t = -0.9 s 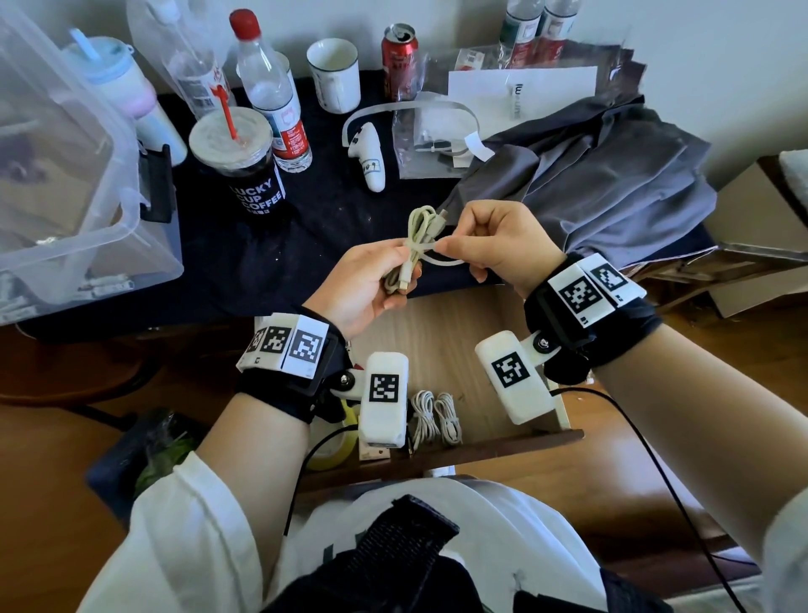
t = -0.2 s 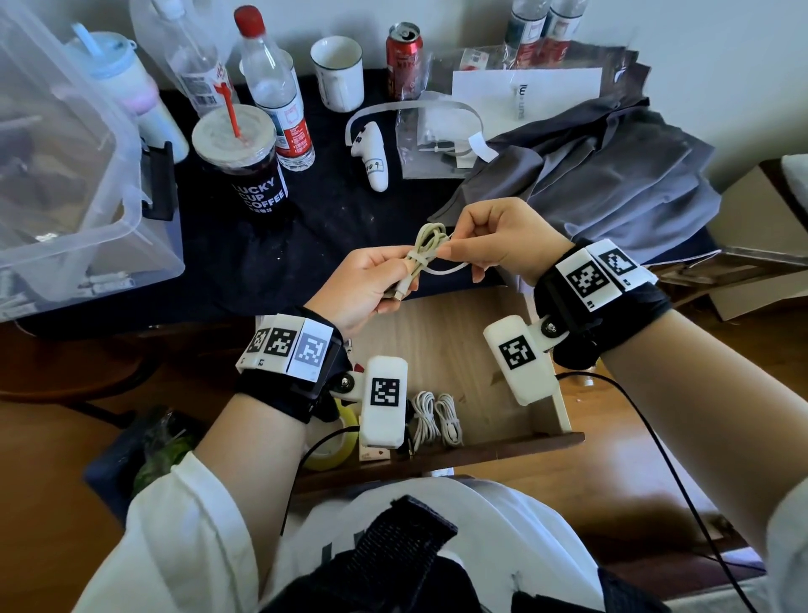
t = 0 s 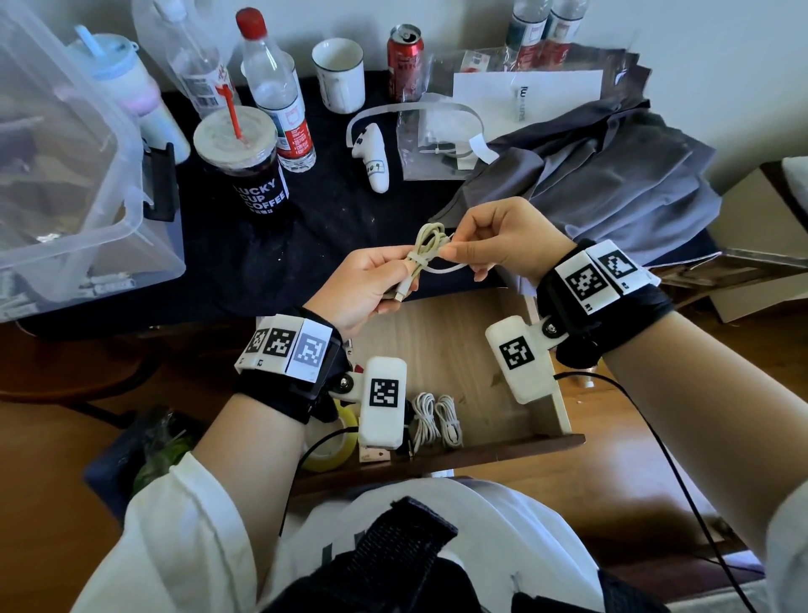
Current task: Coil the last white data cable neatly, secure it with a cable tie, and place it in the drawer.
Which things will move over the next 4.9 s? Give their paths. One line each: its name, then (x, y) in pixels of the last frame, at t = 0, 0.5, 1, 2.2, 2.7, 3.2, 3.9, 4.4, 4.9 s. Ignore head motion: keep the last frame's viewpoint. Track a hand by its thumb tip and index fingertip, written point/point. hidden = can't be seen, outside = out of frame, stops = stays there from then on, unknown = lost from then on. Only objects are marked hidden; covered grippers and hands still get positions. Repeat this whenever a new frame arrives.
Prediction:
coiled off-white data cable with tie: (419, 258) (422, 258) (426, 254) (433, 249) (428, 245) (429, 249) (422, 298) (446, 332) (447, 322)
left hand: (407, 267)/(437, 267) (410, 269)/(433, 273) (411, 262)/(437, 271) (431, 260)/(452, 255) (427, 259)/(420, 245) (424, 266)/(424, 255) (427, 311)/(417, 298) (440, 346)/(438, 336) (440, 310)/(455, 329)
right hand: (437, 252)/(450, 253) (429, 251)/(449, 256) (439, 244)/(455, 249) (434, 248)/(457, 250) (447, 259)/(464, 240) (440, 265)/(457, 231) (405, 282)/(413, 280) (425, 239)/(432, 243) (455, 337)/(446, 301)

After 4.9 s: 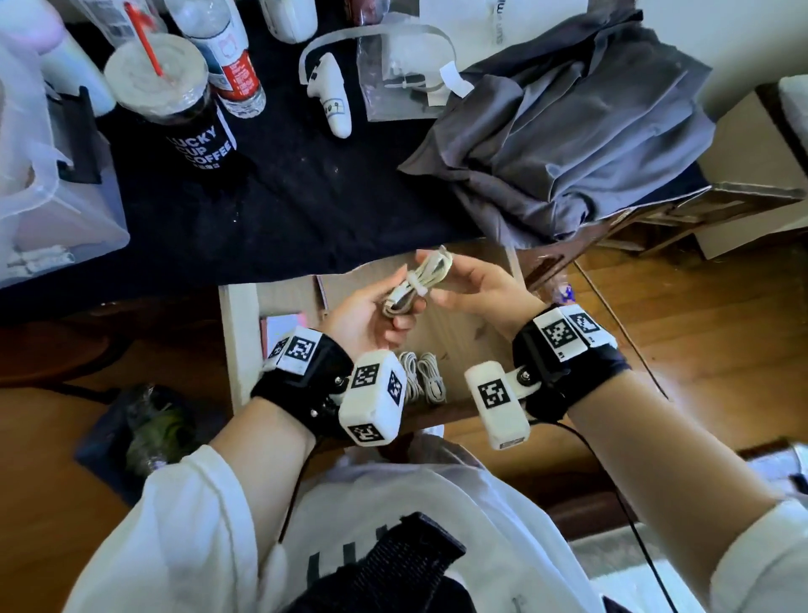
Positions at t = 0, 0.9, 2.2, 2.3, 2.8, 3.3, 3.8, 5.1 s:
coiled off-white data cable with tie: (418, 282) (455, 365) hidden hidden (441, 372) stops
wooden drawer: (398, 344) (398, 344) (398, 344) (398, 344) (398, 344) (398, 344) (398, 344) (362, 376)
left hand: (410, 269)/(428, 289) (404, 341)/(413, 346) unknown
right hand: (429, 297)/(418, 258) (453, 378)/(460, 372) unknown

